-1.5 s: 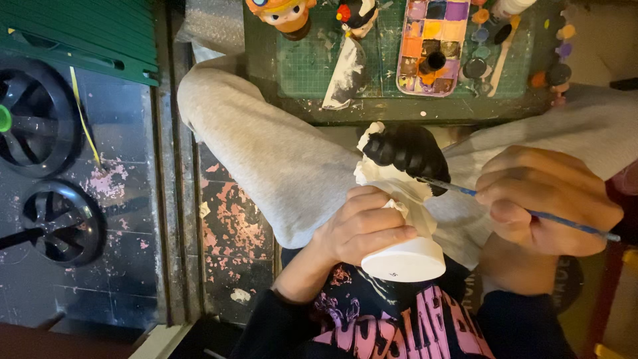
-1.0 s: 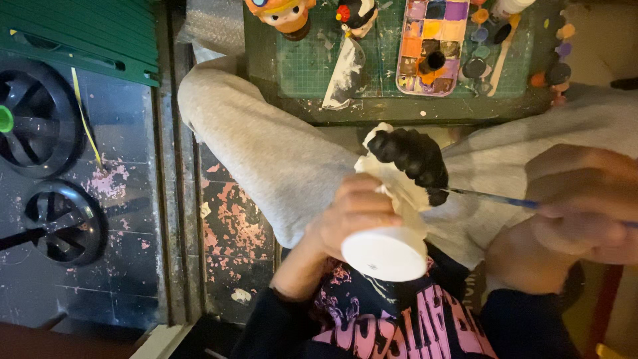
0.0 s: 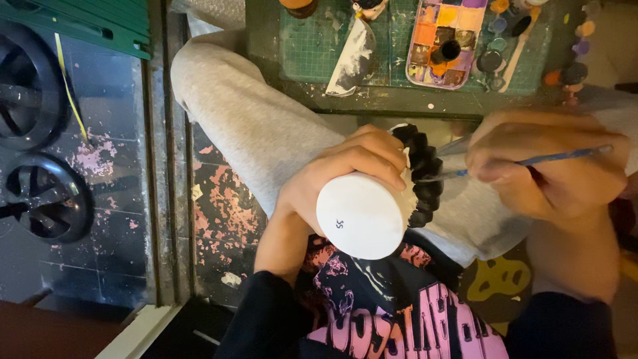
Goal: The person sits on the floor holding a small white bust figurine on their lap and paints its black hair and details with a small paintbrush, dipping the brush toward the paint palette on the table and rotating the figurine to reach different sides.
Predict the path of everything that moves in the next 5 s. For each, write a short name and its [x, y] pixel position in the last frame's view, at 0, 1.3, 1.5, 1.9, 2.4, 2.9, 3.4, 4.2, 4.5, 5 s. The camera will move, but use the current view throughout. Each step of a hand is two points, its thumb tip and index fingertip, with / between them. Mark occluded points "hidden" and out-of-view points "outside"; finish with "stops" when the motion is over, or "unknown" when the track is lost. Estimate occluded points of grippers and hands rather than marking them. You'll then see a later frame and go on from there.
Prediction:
thin blue paintbrush: [514, 164] [506, 165] [540, 178] [533, 216] [530, 216] [528, 216] [524, 210] [517, 210] [516, 214] [523, 195]
right hand: [481, 161]/[487, 159] [479, 169]/[481, 155] [521, 175]/[507, 169] [525, 234]/[514, 206] [503, 220]/[502, 197] [497, 232]/[508, 202] [482, 187]/[491, 184] [481, 211]/[489, 195] [474, 214]/[483, 197] [496, 192]/[500, 185]

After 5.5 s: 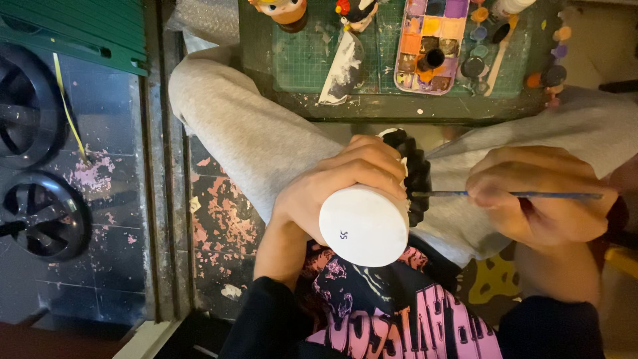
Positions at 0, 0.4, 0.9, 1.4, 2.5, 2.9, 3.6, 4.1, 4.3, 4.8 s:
white bust figurine with black hair: [380, 201] [376, 195] [377, 195] [379, 195] [380, 197] [381, 198] [376, 192] stops
thin blue paintbrush: [508, 194] [527, 210] [520, 221] [514, 223] [506, 223] [511, 224] [515, 229] [516, 232] [514, 239] [507, 240]
left hand: [377, 248]/[395, 189] [378, 238]/[397, 179] [376, 242]/[398, 178] [376, 242]/[400, 178] [378, 245]/[401, 180] [379, 245]/[400, 182] [375, 240]/[396, 174] [371, 244]/[394, 173] [372, 242]/[394, 172] [371, 232]/[393, 168]
right hand: [476, 199]/[479, 185] [537, 190]/[511, 193] [502, 223]/[491, 213] [489, 230]/[484, 212] [482, 231]/[484, 210] [489, 244]/[487, 221] [490, 235]/[492, 213] [483, 238]/[488, 225] [487, 251]/[486, 225] [489, 243]/[488, 215]

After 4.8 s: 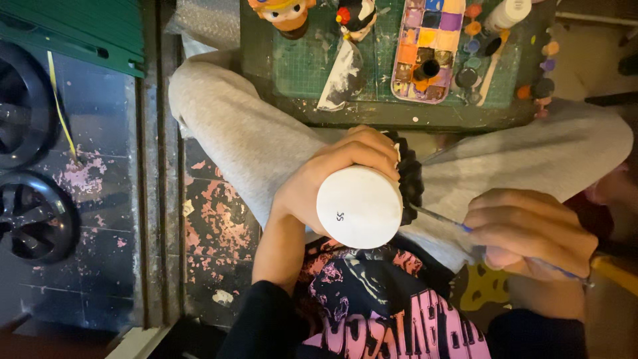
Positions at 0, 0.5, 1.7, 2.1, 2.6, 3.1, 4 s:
thin blue paintbrush: [500, 244] [521, 247] [524, 245] [506, 255] [508, 254] [504, 253] [525, 253]
right hand: [483, 247]/[482, 220] [563, 268]/[505, 232] [547, 269]/[519, 236] [488, 262]/[489, 242] [486, 253]/[488, 236] [474, 256]/[481, 233] [525, 270]/[513, 241]

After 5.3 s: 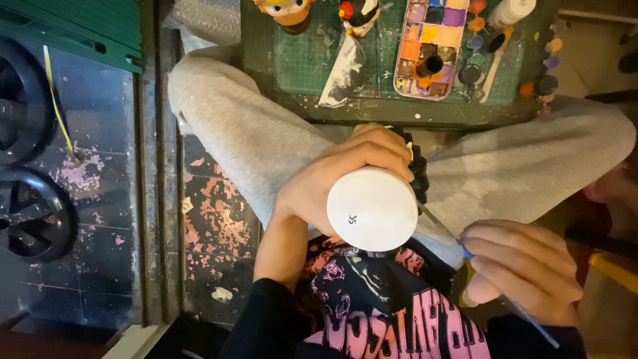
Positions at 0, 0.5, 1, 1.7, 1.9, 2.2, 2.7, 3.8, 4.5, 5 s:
thin blue paintbrush: [487, 276] [483, 277] [484, 278] [503, 272] [501, 271] [501, 274] [496, 271] [501, 266] [527, 251] [513, 243]
left hand: [376, 243]/[405, 173] [375, 243]/[404, 173] [376, 244]/[404, 175] [374, 244]/[404, 175] [376, 244]/[407, 176] [376, 244]/[407, 175] [376, 241]/[407, 174] [376, 240]/[406, 172] [377, 236]/[401, 173] [374, 233]/[387, 180]
right hand: [454, 289]/[474, 251] [450, 296]/[472, 259] [452, 296]/[471, 260] [484, 292]/[489, 253] [477, 282]/[481, 249] [476, 288]/[485, 252] [460, 289]/[476, 249] [467, 282]/[478, 250] [519, 243]/[508, 235] [500, 236]/[497, 222]

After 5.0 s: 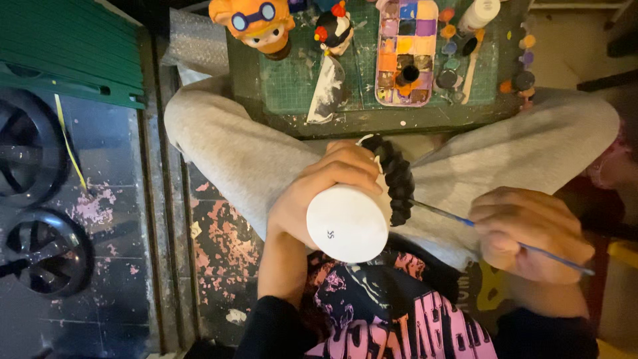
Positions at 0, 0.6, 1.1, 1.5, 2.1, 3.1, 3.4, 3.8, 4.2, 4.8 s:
white bust figurine with black hair: [366, 201] [361, 201] [362, 208] [366, 213] [366, 217] [360, 224] [361, 223] [362, 223] [362, 222] [354, 223]
thin blue paintbrush: [501, 237] [517, 232] [494, 241] [511, 229] [490, 240] [490, 156] [491, 157] [492, 159] [491, 161] [500, 167]
left hand: [366, 239]/[371, 187] [360, 236]/[363, 187] [351, 256]/[361, 204] [368, 253]/[372, 220] [362, 268]/[371, 229] [355, 265]/[383, 218] [362, 262]/[385, 220] [360, 264]/[386, 219] [354, 264]/[385, 218] [366, 250]/[373, 219]
right hand: [486, 231]/[485, 218] [505, 246]/[493, 224] [486, 232]/[488, 221] [501, 229]/[500, 212] [450, 246]/[465, 215] [478, 140]/[472, 149] [477, 139]/[471, 151] [473, 147]/[469, 156] [480, 152]/[477, 160] [539, 157]/[517, 168]

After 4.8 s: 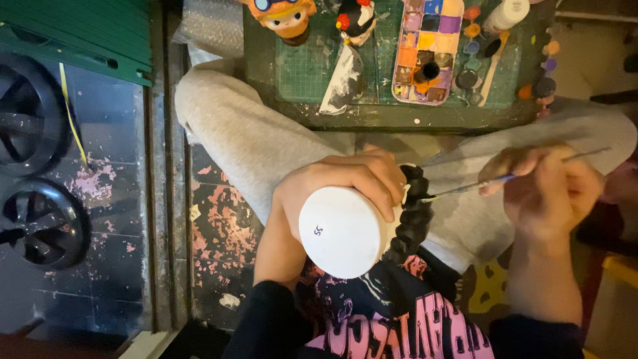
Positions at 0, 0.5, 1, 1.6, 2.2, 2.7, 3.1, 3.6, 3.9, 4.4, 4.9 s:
white bust figurine with black hair: [367, 219] [377, 205] [378, 206] [377, 219] [375, 222] [375, 222] stops
thin blue paintbrush: [513, 175] [507, 237] [494, 239] [536, 221] [533, 219] [534, 219] [532, 220] [525, 227] [522, 227] [520, 228] [530, 212]
left hand: [377, 248]/[387, 217] [369, 248]/[398, 196] [373, 248]/[402, 196] [366, 263]/[408, 220] [364, 269]/[409, 225] [364, 267]/[409, 224] [365, 270]/[408, 224] [365, 271]/[410, 227] stops
right hand: [555, 167]/[531, 177] [523, 247]/[512, 227] [507, 248]/[503, 236] [561, 226]/[543, 214] [512, 215]/[507, 209] [511, 223]/[505, 209] [510, 216]/[506, 208] [494, 219]/[495, 217] [494, 217]/[491, 212] [481, 216]/[489, 217] [500, 209]/[503, 199]

